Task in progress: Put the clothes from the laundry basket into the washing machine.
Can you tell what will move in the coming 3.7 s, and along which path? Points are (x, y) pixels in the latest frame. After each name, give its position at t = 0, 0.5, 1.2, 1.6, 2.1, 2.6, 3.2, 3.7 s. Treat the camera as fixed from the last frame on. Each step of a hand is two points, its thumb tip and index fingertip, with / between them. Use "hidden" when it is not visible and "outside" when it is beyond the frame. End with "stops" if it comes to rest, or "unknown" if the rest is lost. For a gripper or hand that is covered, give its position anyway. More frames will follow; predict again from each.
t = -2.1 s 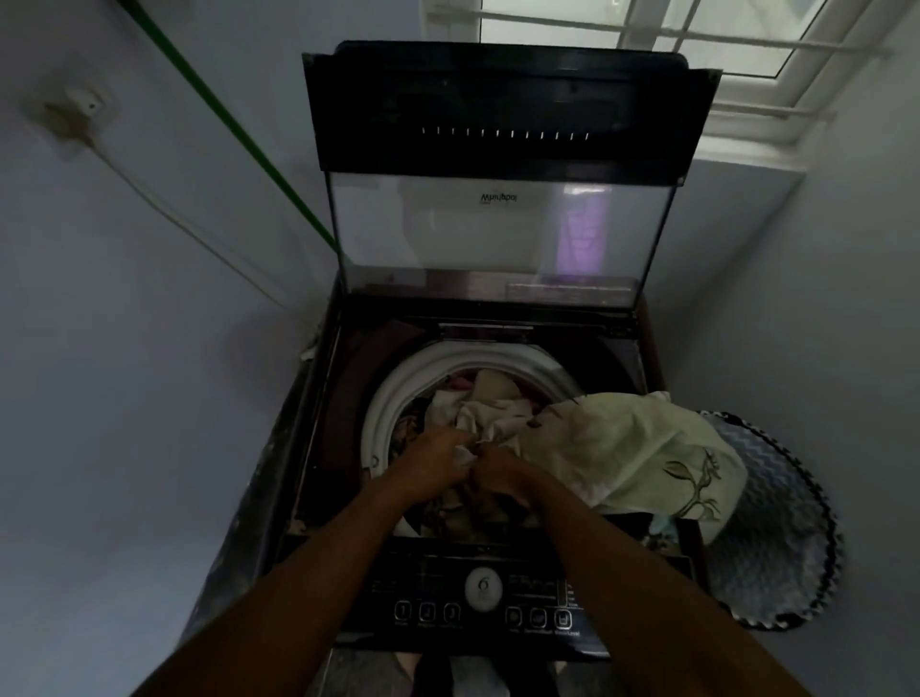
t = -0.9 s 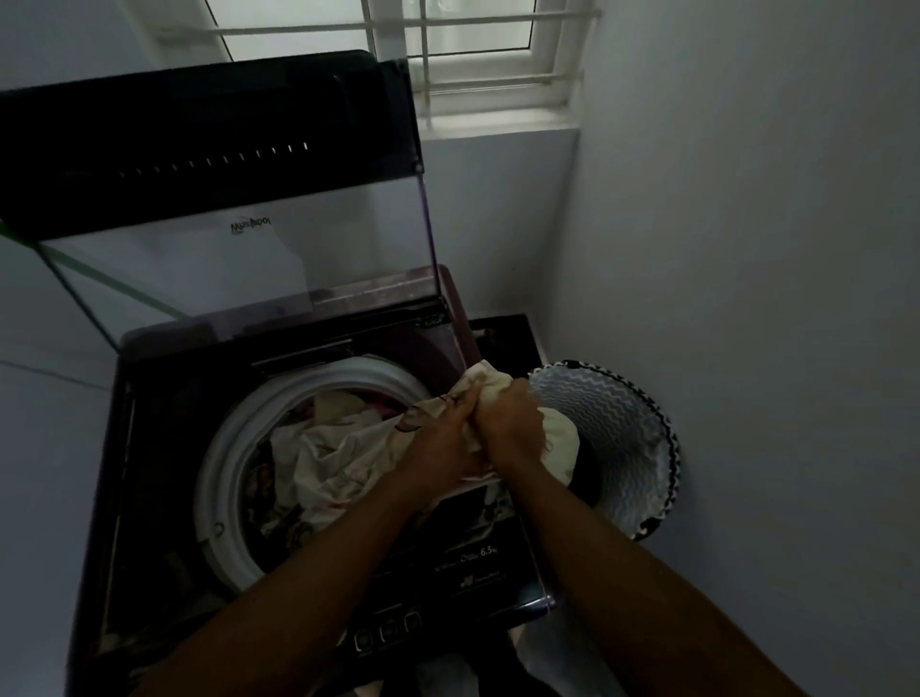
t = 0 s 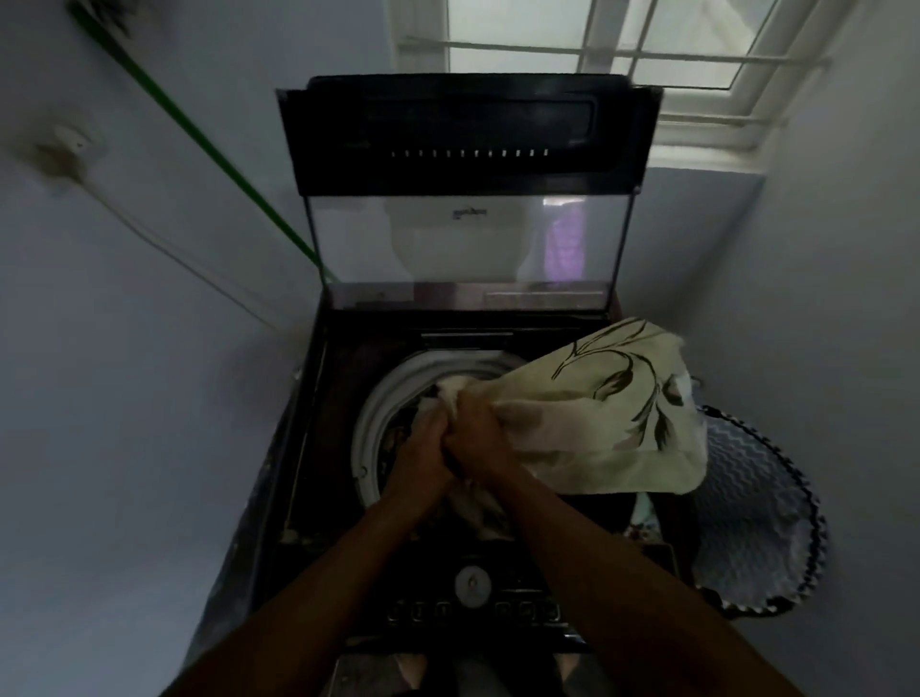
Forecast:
cream leaf-print cloth: (575, 420) (568, 421) (569, 406) (565, 411) (541, 394) (495, 439) (479, 458) (481, 461)
left hand: (462, 441)/(454, 399) (465, 452)/(463, 410) (579, 428)/(598, 380) (612, 460)/(598, 389) (537, 426)/(518, 369) (471, 479)/(467, 447) (485, 492)/(472, 443) (513, 465)/(498, 436)
right hand: (440, 430)/(452, 411) (453, 441)/(456, 430) (584, 402)/(636, 364) (612, 404)/(643, 377) (528, 390)/(533, 367) (487, 422)/(492, 383) (468, 443)/(488, 414) (483, 424)/(509, 410)

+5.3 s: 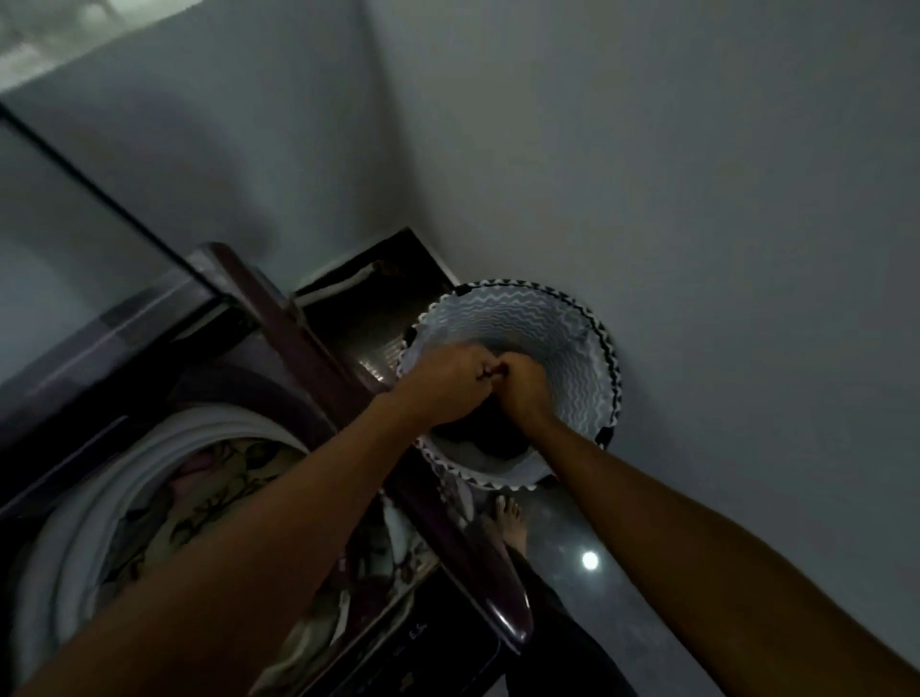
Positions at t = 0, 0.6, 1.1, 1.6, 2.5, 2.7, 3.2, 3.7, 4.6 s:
black garment: (489, 428) (489, 428) (503, 387) (505, 385) (502, 382) (506, 391) (489, 475) (101, 666) (294, 600)
left hand: (489, 378)/(491, 377) (495, 388)/(486, 373) (482, 372)/(481, 363) (497, 382)/(487, 366) (517, 332)/(504, 325) (485, 342)/(482, 300) (464, 367)/(424, 295) (192, 514)/(151, 515) (298, 453)/(308, 423)
right hand: (496, 379)/(491, 387) (508, 388)/(519, 400) unknown

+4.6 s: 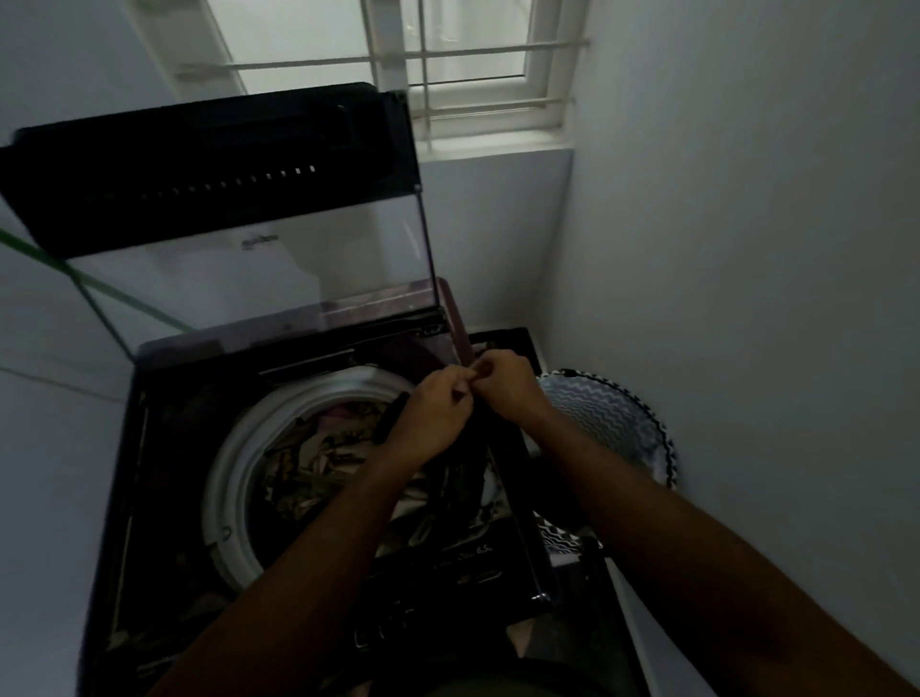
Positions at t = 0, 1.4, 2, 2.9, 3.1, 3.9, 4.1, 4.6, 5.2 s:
black garment: (467, 446) (430, 417) (448, 444) (491, 414) (468, 400) (431, 433) (452, 426) (446, 443) (438, 434)
left hand: (465, 399)/(475, 386) (327, 453)/(325, 421) (417, 434)/(421, 408) (474, 411)/(475, 385) (481, 404)/(455, 334) (335, 451)/(322, 439) (360, 459)/(350, 468) (404, 432)/(362, 382) (460, 423)/(418, 339)
right hand: (468, 385)/(471, 381) (325, 408)/(321, 406) (431, 383)/(425, 372) (523, 376)/(518, 375) (472, 321)/(470, 341) (305, 419)/(304, 416) (351, 441)/(351, 420) (440, 384)/(501, 369) (421, 356)/(441, 361)

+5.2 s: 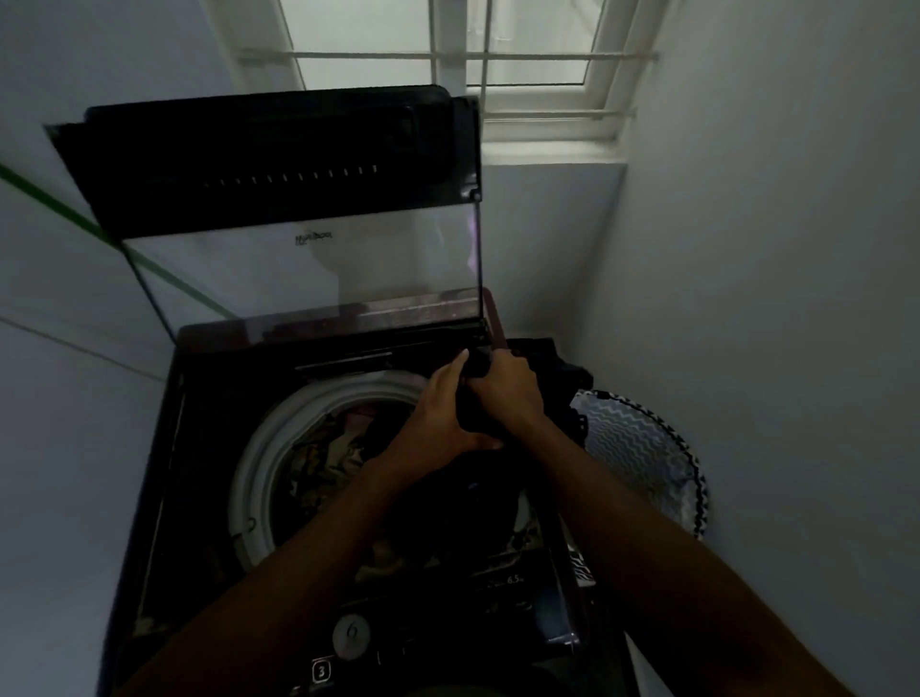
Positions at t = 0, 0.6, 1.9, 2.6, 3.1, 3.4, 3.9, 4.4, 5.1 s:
black garment: (474, 453) (319, 499) (292, 455) (308, 470) (299, 474) (307, 483) (309, 484) (311, 480) (277, 524)
left hand: (500, 445)/(462, 353) (358, 501)/(333, 400) (315, 471)/(299, 435) (347, 506)/(313, 472) (315, 480)/(319, 458) (336, 491)/(338, 466) (337, 506)/(336, 469) (350, 498)/(347, 470) (309, 464)/(309, 436)
right hand: (463, 370)/(482, 376) (319, 428)/(312, 429) (325, 461)/(332, 427) (346, 510)/(333, 465) (341, 501)/(333, 449) (350, 500)/(345, 457) (346, 503)/(349, 465) (365, 498)/(361, 476) (348, 446)/(352, 442)

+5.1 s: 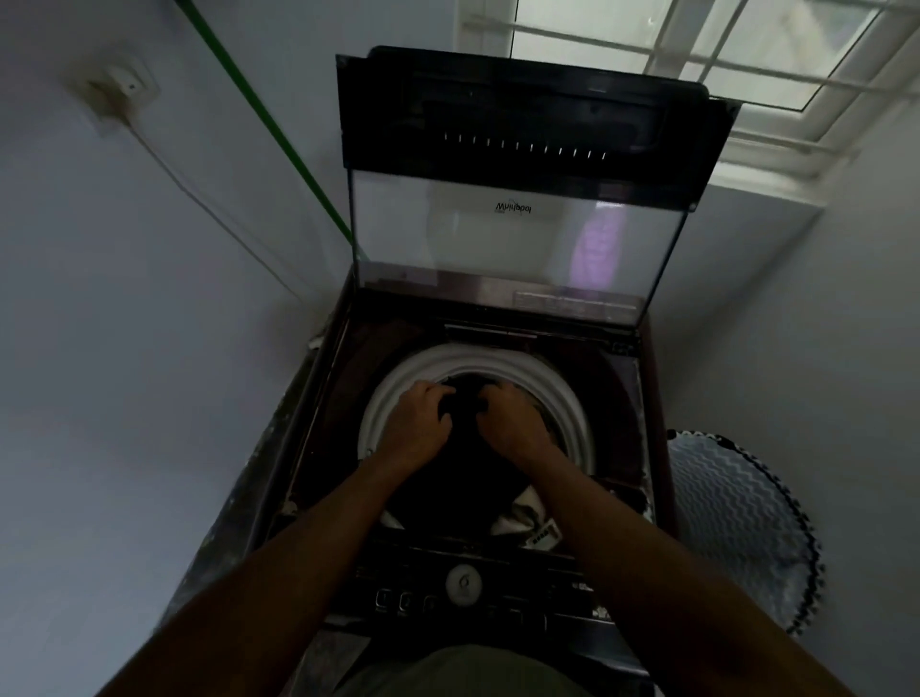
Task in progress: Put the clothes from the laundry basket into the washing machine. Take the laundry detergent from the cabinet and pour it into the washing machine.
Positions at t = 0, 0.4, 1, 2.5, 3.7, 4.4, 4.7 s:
black garment: (460, 463) (432, 483) (435, 476) (435, 481) (435, 481) hidden hidden
left hand: (445, 416)/(448, 391) (422, 371)/(427, 341) (438, 470)/(443, 442) (442, 444)/(454, 417) outside unknown
right hand: (484, 412)/(486, 410) (470, 358)/(470, 349) (483, 480)/(488, 465) (485, 441)/(491, 454) outside unknown

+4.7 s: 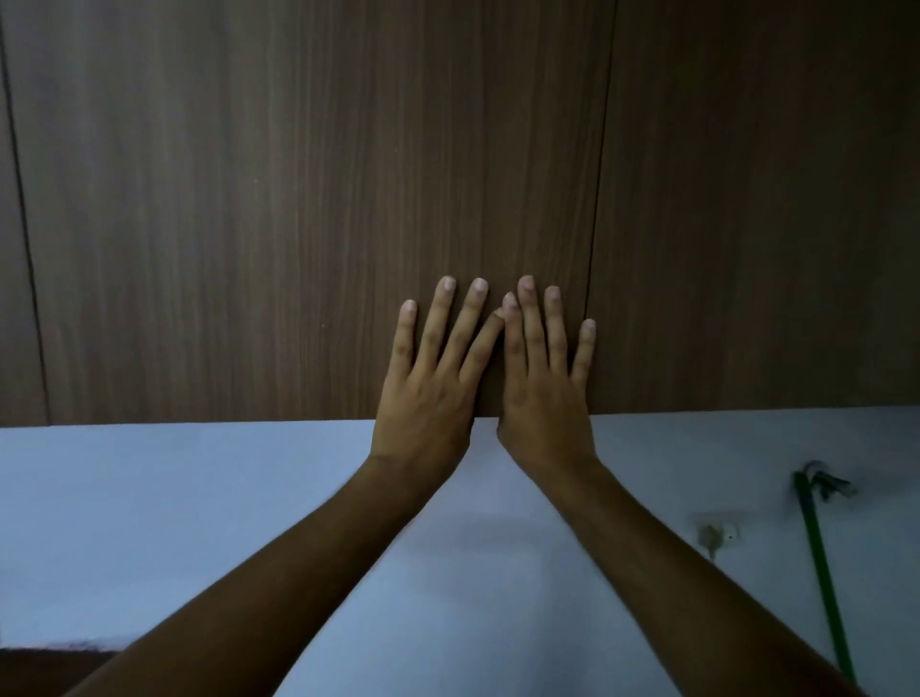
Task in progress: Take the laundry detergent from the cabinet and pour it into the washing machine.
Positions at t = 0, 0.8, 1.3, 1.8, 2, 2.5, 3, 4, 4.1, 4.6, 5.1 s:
wooden cabinet door: (316, 208) (326, 53) outside outside outside hidden hidden hidden hidden hidden hidden
left hand: (474, 389)/(485, 304) (457, 418)/(491, 313) (555, 524)/(525, 341) unknown
right hand: (504, 394)/(519, 299) (573, 407)/(674, 302) (628, 320)/(625, 353) (700, 411)/(612, 440) (721, 470)/(561, 487) unknown

